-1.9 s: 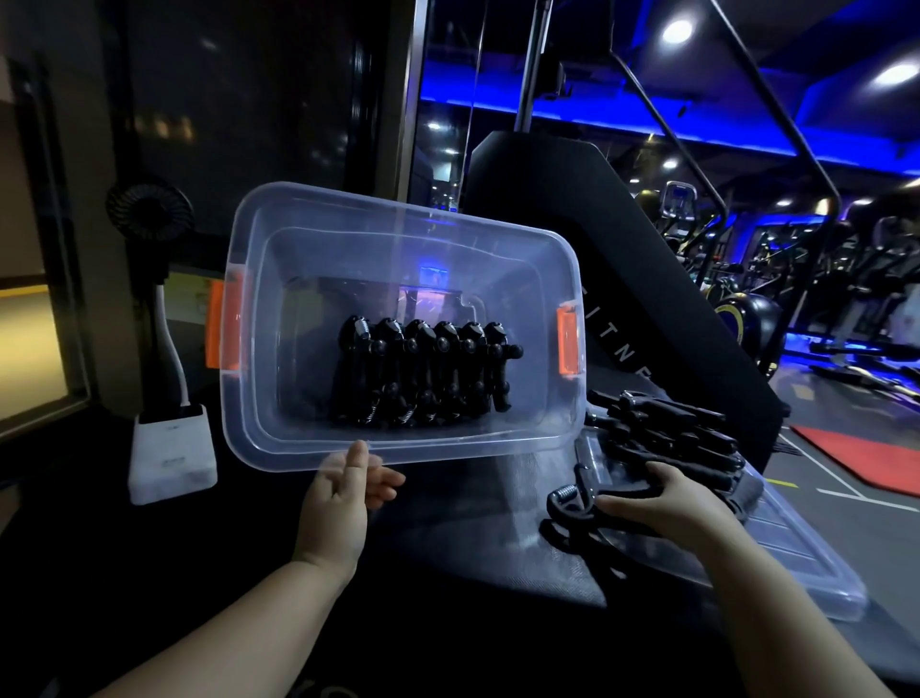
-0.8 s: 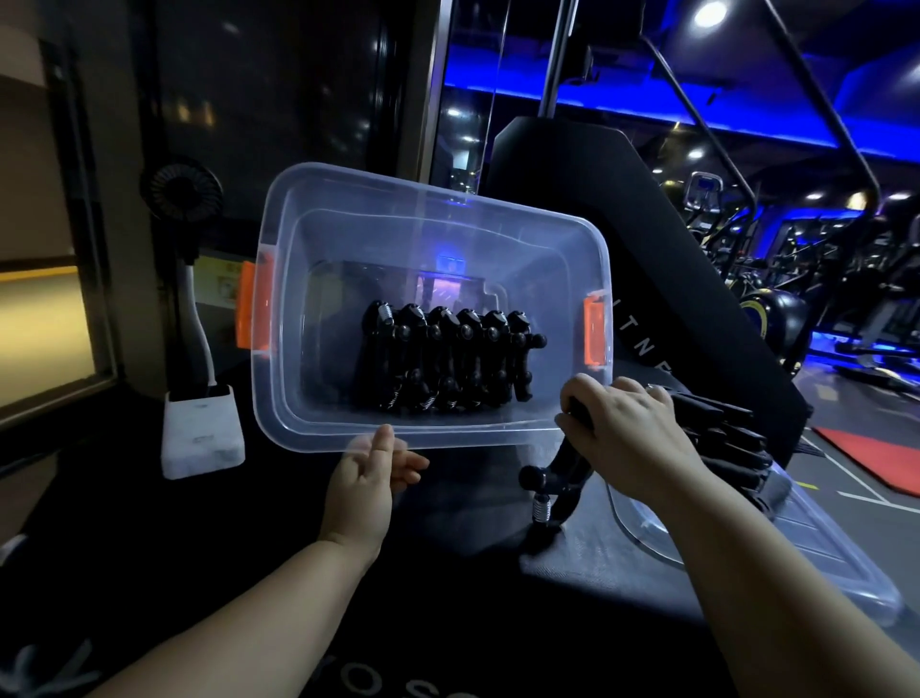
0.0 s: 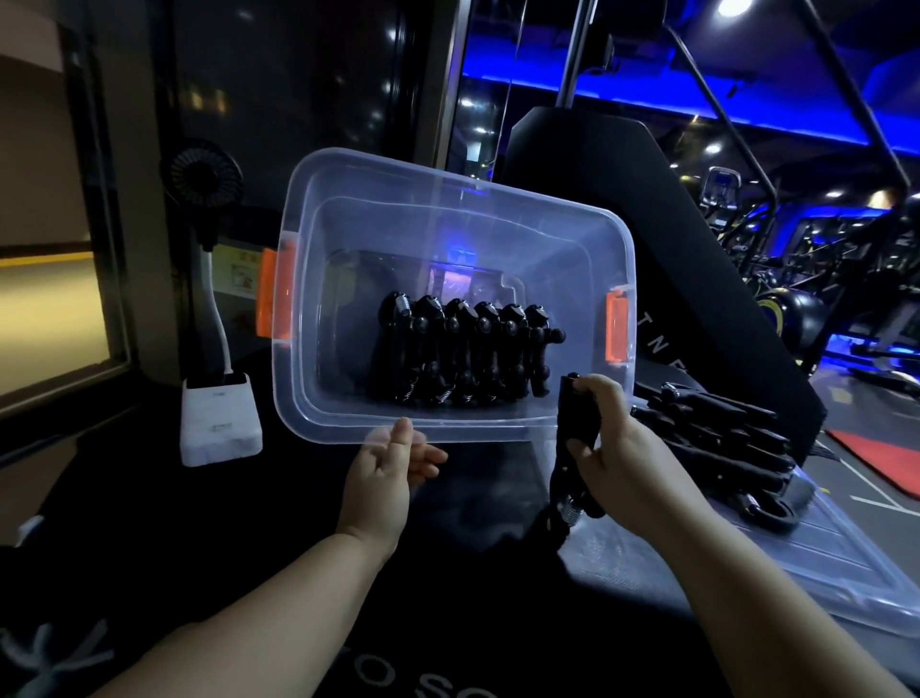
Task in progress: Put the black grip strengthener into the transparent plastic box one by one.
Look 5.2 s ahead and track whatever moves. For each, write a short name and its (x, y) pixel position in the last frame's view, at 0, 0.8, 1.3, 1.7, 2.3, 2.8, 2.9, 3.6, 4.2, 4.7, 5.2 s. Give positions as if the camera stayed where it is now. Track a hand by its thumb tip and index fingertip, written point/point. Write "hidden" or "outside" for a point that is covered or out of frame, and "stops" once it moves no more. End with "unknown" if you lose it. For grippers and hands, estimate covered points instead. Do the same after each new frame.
black grip strengthener: (576, 450) (394, 341) (375, 344) (371, 345) (369, 347) (377, 347) stops
right hand: (573, 442)/(572, 387) (406, 334)/(409, 301) (370, 327)/(382, 295) (354, 361)/(366, 299) (357, 384)/(359, 319) (379, 346)/(395, 295) (403, 347)/(423, 302) (687, 421)/(705, 416) (699, 417)/(716, 401) (718, 411)/(723, 403) (719, 412)/(730, 404)

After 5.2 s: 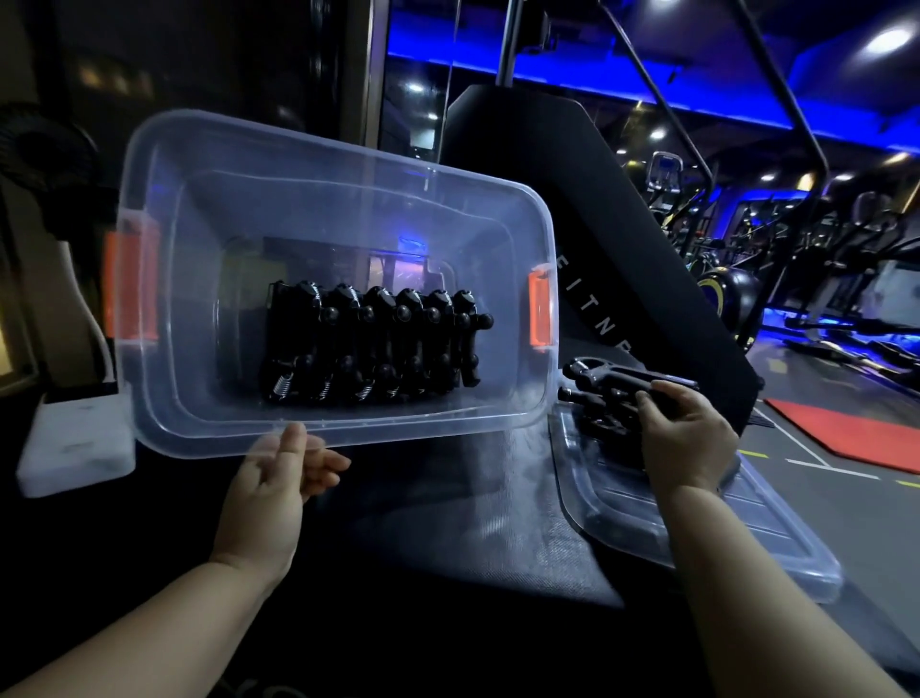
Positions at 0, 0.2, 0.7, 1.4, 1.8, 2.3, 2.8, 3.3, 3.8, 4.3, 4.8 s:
black grip strengthener: (625, 383) (621, 412) (594, 468) (534, 451) (526, 456) (535, 455) (514, 451) (513, 459) (482, 463) (477, 449) (471, 447)
right hand: (643, 391)/(654, 383) (640, 410)/(650, 401) (632, 428)/(641, 404) (497, 432)/(532, 377) (512, 480)/(534, 366) (521, 468)/(527, 461) (513, 487)/(530, 469) (520, 438)/(536, 455) (489, 444)/(496, 439) (475, 401)/(500, 393) (464, 411)/(471, 388)

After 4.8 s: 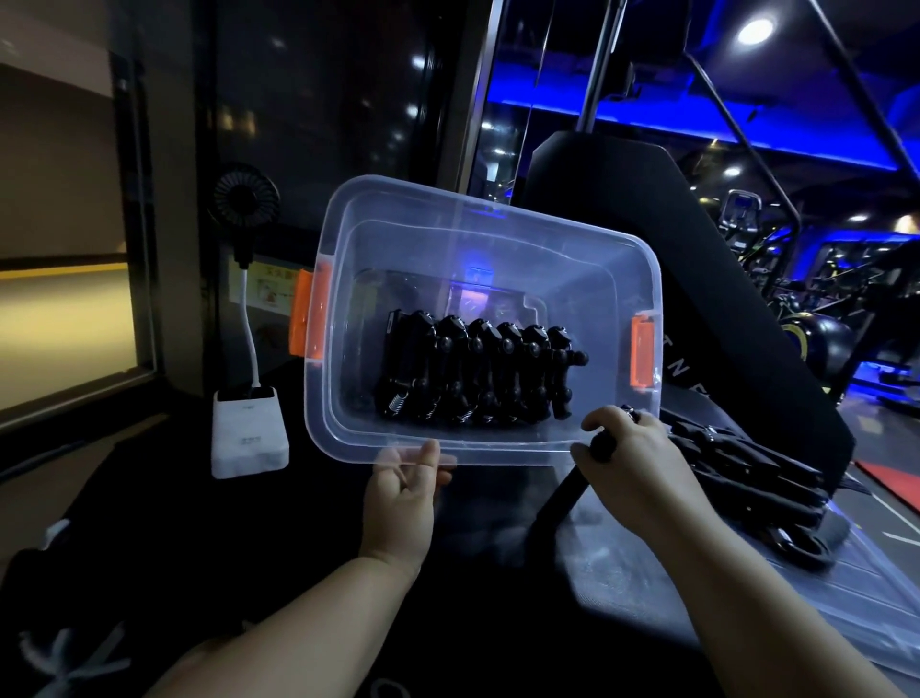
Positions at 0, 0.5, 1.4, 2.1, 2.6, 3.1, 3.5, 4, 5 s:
black grip strengthener: (578, 478) (539, 364) (384, 357) stops
black grip strengthener: hidden hidden hidden hidden hidden hidden hidden (770, 468) (740, 490)
left hand: (429, 441)/(431, 453) (428, 441)/(437, 454) (419, 441)/(440, 455) (421, 445)/(432, 457) (415, 440)/(426, 454) stops
right hand: (576, 443)/(581, 422) (515, 345)/(523, 318) (368, 357)/(375, 312) (396, 347)/(419, 305) (590, 415)/(603, 400) (697, 474)/(722, 458) (729, 453)/(764, 443) (724, 445)/(785, 462) (748, 494)/(748, 481)

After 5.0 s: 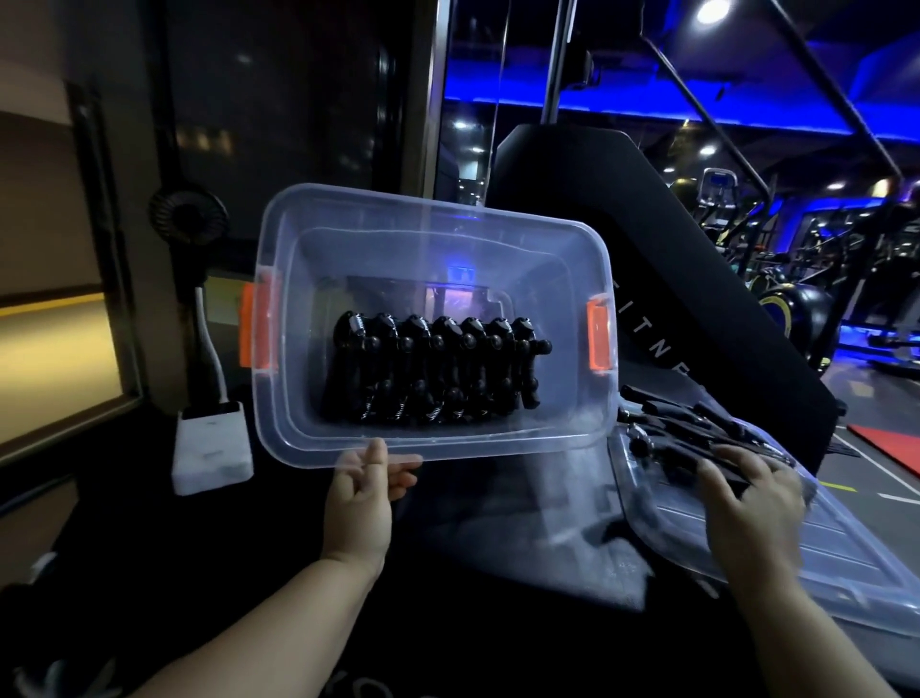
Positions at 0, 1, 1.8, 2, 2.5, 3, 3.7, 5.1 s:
black grip strengthener: (697, 461) (572, 469) (521, 409) (475, 351) (335, 349) (326, 366) stops
right hand: (702, 464)/(706, 451) (568, 414)/(565, 408) (524, 424)/(537, 332) (477, 366)/(503, 278) (342, 364)/(351, 285) (307, 380)/(325, 291) (314, 391)/(333, 296) (562, 421)/(581, 403)

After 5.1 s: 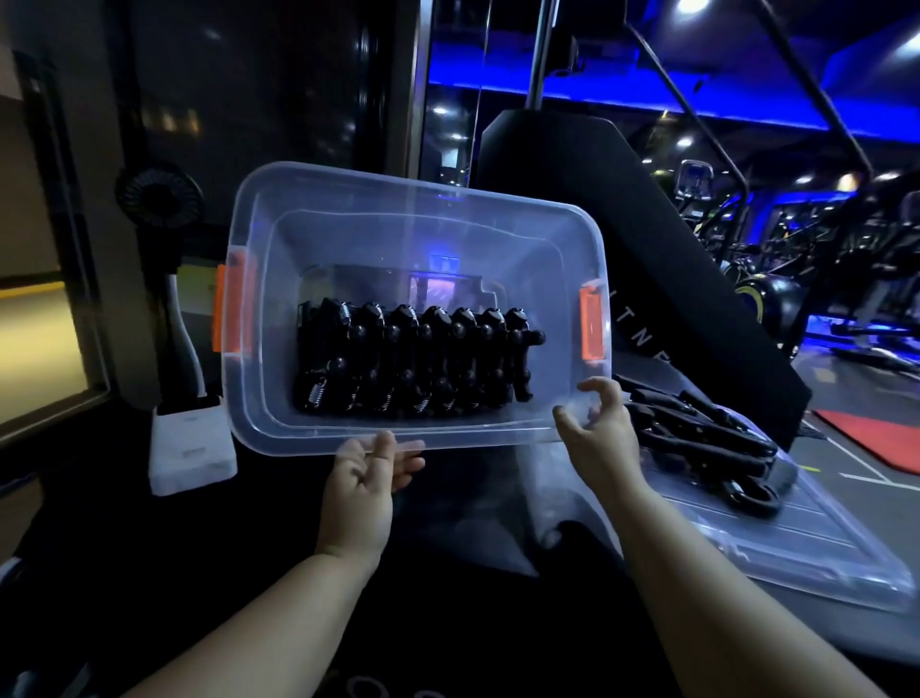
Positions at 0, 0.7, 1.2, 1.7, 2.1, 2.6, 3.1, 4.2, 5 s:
black grip strengthener: hidden hidden (678, 421) (669, 422) (671, 430) (658, 424) (653, 428) (632, 372) (496, 291)
left hand: (386, 429)/(400, 442) (402, 425)/(409, 437) (403, 427)/(409, 437) (408, 427)/(408, 439) (406, 430)/(407, 439) (404, 431)/(407, 441) (405, 431)/(407, 439) stops
right hand: (557, 410)/(575, 393) (650, 404)/(660, 405) (672, 418)/(677, 419) (683, 417)/(684, 411) (684, 431)/(684, 425) (605, 409)/(640, 431) (629, 429)/(648, 401) (623, 374)/(626, 353) (487, 291)/(491, 260)

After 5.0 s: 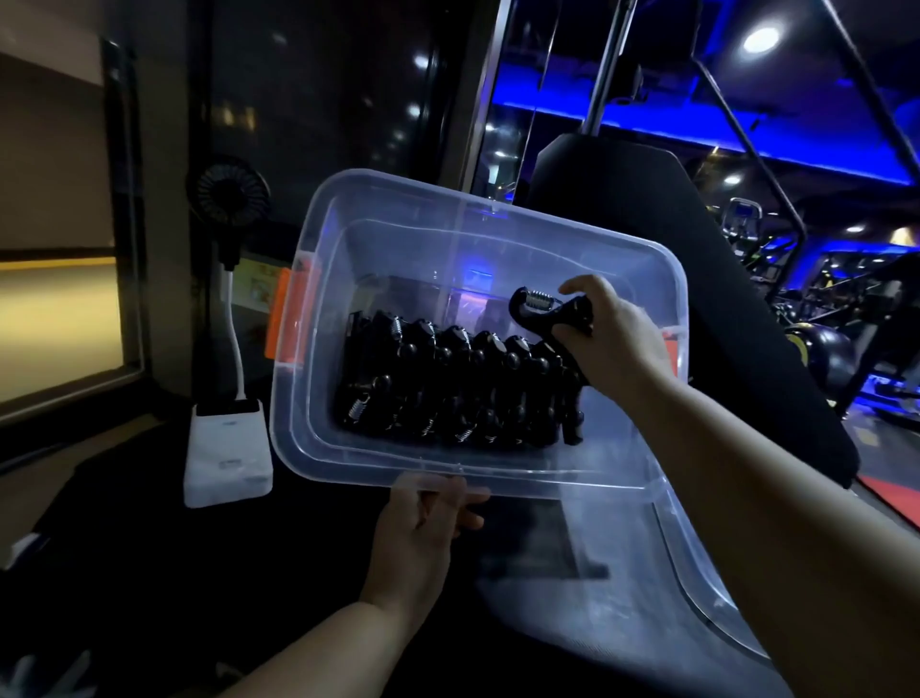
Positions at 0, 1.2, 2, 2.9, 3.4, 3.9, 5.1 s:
black grip strengthener: (563, 325) (516, 333) stops
black grip strengthener: hidden hidden hidden (752, 501) (744, 532) (742, 521) (600, 555)
right hand: (555, 324)/(563, 293) (509, 320)/(505, 316) (530, 335)/(535, 310) (711, 486)/(716, 484) (701, 514)/(708, 509) (706, 524)/(706, 499) (575, 507)/(623, 523)

